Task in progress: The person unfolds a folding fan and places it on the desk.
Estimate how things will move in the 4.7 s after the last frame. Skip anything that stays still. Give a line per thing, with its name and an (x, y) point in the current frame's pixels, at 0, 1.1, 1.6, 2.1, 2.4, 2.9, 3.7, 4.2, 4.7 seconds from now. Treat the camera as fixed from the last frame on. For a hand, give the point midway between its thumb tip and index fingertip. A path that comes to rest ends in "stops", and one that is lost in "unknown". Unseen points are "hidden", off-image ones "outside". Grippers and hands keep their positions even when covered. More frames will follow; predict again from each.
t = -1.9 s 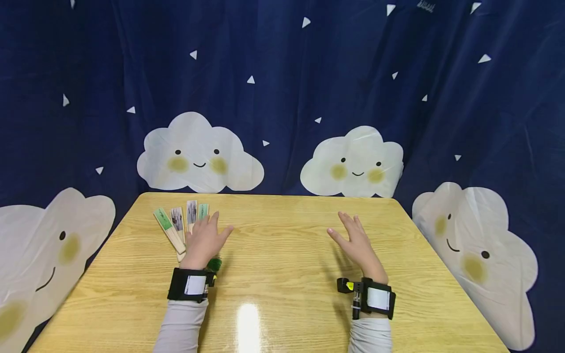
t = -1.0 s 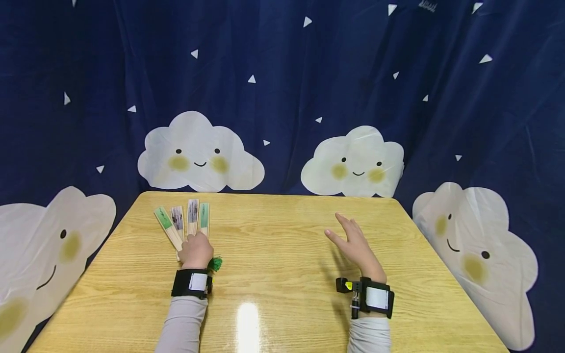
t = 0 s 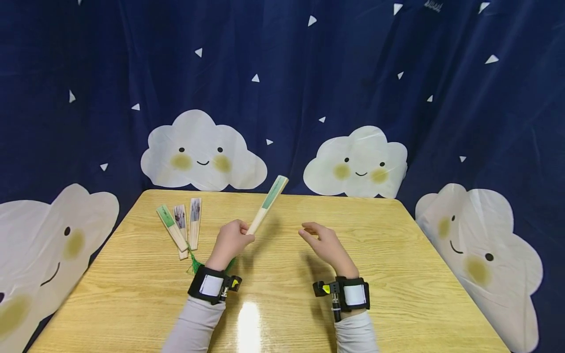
pale green folding fan with tassel: (265, 208) (295, 212) (292, 204) (300, 189) (302, 182) (302, 173) (318, 189) (344, 219) (345, 239)
left hand: (253, 234) (291, 224) (288, 226) (283, 214) (281, 213) (279, 213) (295, 226) (300, 245) (293, 250)
right hand: (303, 227) (292, 225) (304, 224) (322, 214) (330, 211) (336, 208) (350, 213) (371, 233) (371, 247)

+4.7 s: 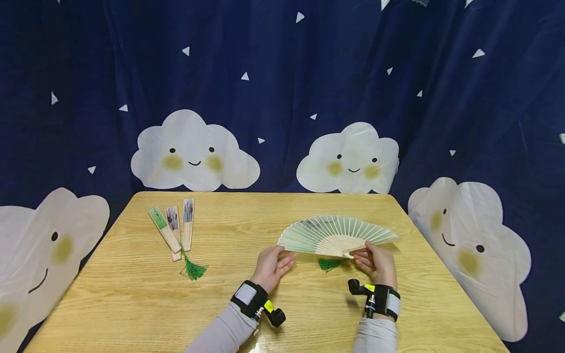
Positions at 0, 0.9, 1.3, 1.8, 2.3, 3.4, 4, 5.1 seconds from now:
pale green folding fan with tassel: (338, 235) (340, 238) (337, 238) (340, 231) (344, 220) (345, 210) (345, 211) (353, 217)
white folding fan with faint floral print: (188, 224) (188, 224) (188, 224) (188, 224) (188, 224) (188, 224) (188, 224) (240, 221)
left hand: (287, 248) (299, 255) (325, 269) (325, 263) (328, 249) (322, 231) (220, 221) (241, 240)

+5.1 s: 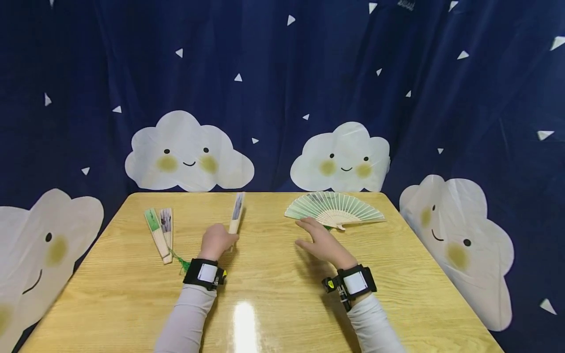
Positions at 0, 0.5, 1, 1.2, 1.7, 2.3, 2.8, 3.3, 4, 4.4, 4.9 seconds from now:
white folding fan with faint floral print: (235, 220) (285, 193) (283, 195) (284, 194) (288, 179) (299, 166) (302, 180) (321, 208) (326, 242) (327, 247) (328, 248)
left hand: (236, 239) (284, 221) (283, 210) (283, 210) (277, 205) (269, 198) (263, 202) (267, 225) (268, 257) (267, 261) (262, 258)
right hand: (299, 231) (286, 214) (288, 215) (290, 215) (306, 206) (330, 196) (354, 203) (367, 221) (377, 252) (378, 256) (378, 257)

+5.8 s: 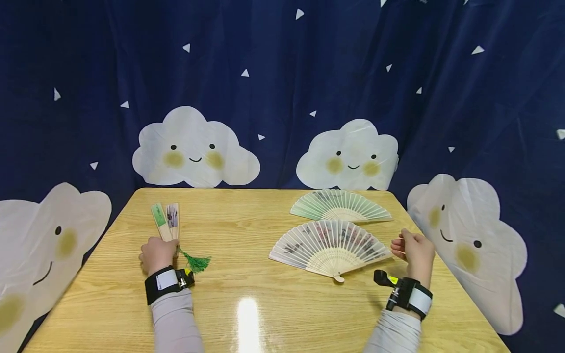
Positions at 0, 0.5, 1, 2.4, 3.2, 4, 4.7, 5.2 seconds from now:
bright green folding fan with tassel: (163, 227) (171, 225) (223, 212) (292, 207) (287, 206) (292, 185) (295, 177) (302, 182)
left hand: (172, 243) (176, 243) (219, 223) (290, 211) (284, 213) (275, 205) (265, 199) (247, 194)
right hand: (403, 232) (381, 222) (340, 216) (293, 219) (295, 220) (317, 207) (340, 201) (365, 203)

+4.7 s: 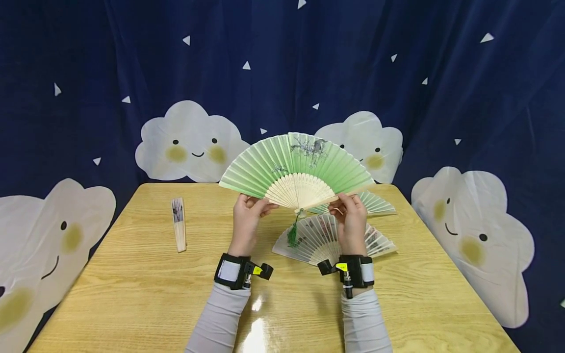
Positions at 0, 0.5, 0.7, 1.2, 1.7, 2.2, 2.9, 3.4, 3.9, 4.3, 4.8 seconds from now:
bright green folding fan with tassel: (298, 172) (305, 177) (314, 180) (332, 202) (324, 223) (321, 266) (319, 294) stops
white folding fan with red blossoms and birds: (179, 224) (179, 224) (179, 224) (179, 224) (179, 224) (179, 224) (179, 224) (179, 224) (179, 224) (184, 222) (246, 211)
left hand: (268, 194) (249, 190) (249, 196) (260, 221) (253, 241) (247, 283) (241, 314) (234, 298) (187, 239) (195, 239) (247, 231)
right hand: (343, 196) (368, 198) (378, 199) (395, 215) (393, 236) (399, 280) (399, 306) (396, 291) (408, 260) (397, 246) (347, 234)

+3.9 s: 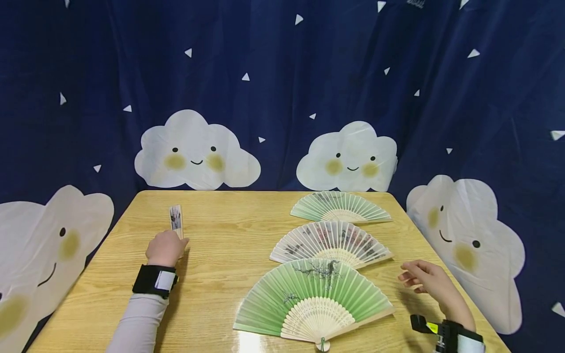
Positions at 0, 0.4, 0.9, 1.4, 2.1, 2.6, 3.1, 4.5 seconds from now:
white folding fan with red blossoms and birds: (177, 227) (183, 227) (244, 216) (312, 206) (299, 209) (296, 188) (294, 173) (217, 214)
left hand: (185, 246) (193, 245) (245, 237) (299, 238) (298, 221) (284, 219) (277, 212) (185, 234)
right hand: (404, 266) (393, 251) (343, 240) (308, 222) (302, 229) (320, 217) (326, 207) (245, 221)

